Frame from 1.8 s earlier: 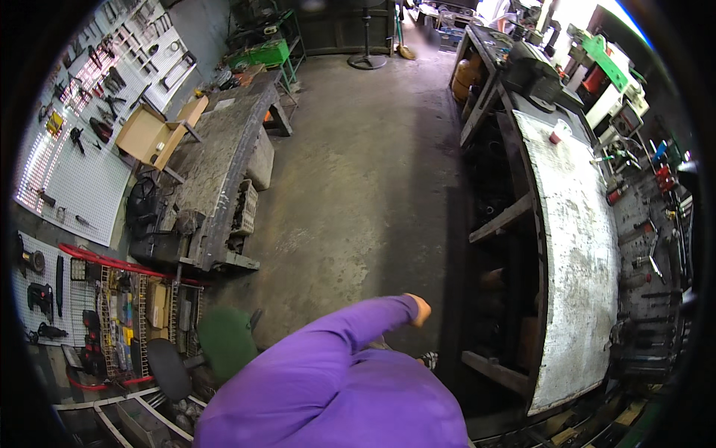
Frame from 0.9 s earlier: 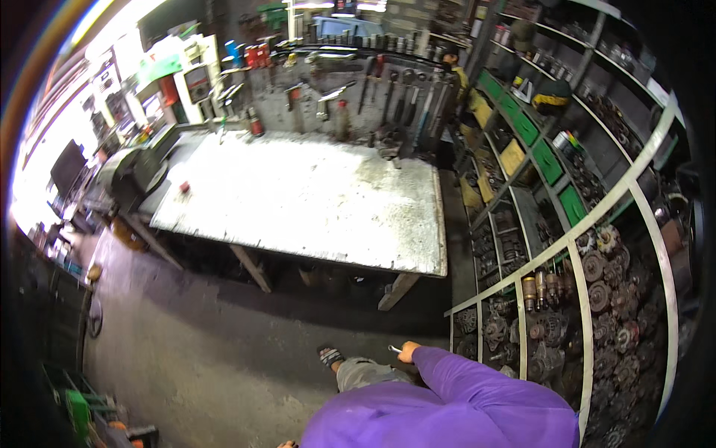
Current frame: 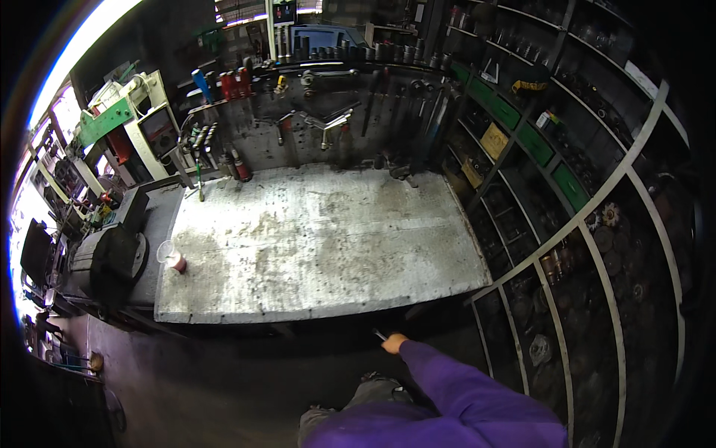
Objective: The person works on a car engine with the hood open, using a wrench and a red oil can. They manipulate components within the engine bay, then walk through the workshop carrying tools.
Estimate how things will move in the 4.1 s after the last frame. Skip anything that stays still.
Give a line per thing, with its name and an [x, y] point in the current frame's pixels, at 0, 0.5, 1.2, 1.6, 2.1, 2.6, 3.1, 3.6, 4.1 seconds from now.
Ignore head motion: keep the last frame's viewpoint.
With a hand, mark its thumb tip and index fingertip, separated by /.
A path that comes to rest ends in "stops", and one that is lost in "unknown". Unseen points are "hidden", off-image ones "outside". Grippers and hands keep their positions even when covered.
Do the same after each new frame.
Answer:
small silver wrench: [381, 336] [351, 390] [204, 358] [170, 355] [112, 336] [83, 331] [71, 298] [85, 272] [95, 260]
left hand: outside [228, 436]/[229, 435] outside outside [109, 416]/[112, 417] [89, 387]/[92, 389] [70, 348]/[71, 349] [70, 318]/[71, 320] [79, 240]/[81, 240]
right hand: [383, 346]/[386, 343] [351, 397]/[360, 392] [205, 362]/[212, 360] [170, 361]/[177, 361] [111, 338]/[117, 338] [81, 334]/[86, 333] [69, 301]/[74, 300] [81, 275]/[86, 276] [91, 261]/[94, 265]

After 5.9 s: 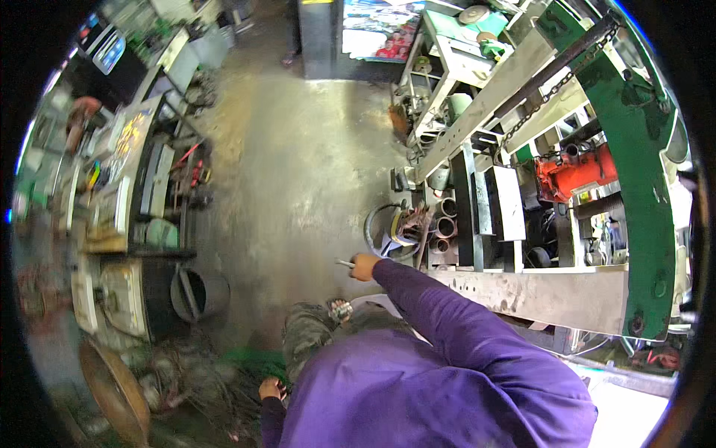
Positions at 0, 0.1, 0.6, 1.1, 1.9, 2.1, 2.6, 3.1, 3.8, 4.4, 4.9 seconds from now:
small silver wrench: [347, 263] [338, 256] [383, 224] [345, 141] [299, 51] [282, 35] [274, 22] [290, 11] hidden hidden hidden
left hand: [278, 381]/[280, 383] [271, 372]/[273, 375] [216, 235]/[218, 238] [225, 133]/[225, 135] [192, 56]/[192, 56] outside outside outside outside outside outside
right hand: [350, 274]/[356, 269] [343, 265]/[349, 262] [383, 242]/[384, 244] [349, 169]/[352, 176] [296, 52]/[303, 56] [280, 35]/[287, 38] [276, 22]/[281, 24] [285, 13]/[289, 14] outside outside outside

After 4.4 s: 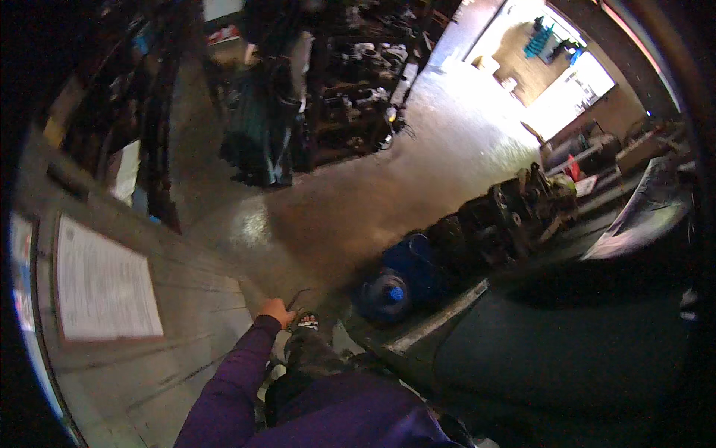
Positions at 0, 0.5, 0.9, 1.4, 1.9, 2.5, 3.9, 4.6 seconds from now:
small silver wrench: hidden hidden [349, 331] [368, 285] [386, 241] [350, 281] [330, 387] outside
dark-framed eyeglasses: [300, 312] [287, 239] [290, 209] [335, 164] [362, 151] [357, 180] [347, 409] outside
left hand: [295, 313]/[281, 311] [282, 238]/[273, 234] [283, 195]/[279, 191] [327, 148]/[324, 149] [361, 141]/[361, 140] [359, 162]/[366, 162] [371, 393]/[370, 391] outside
right hand: [417, 404]/[421, 406] [379, 406]/[381, 413] [340, 333]/[341, 343] [359, 285]/[361, 296] [378, 238]/[381, 248] [338, 276]/[339, 283] [329, 382]/[322, 382] outside

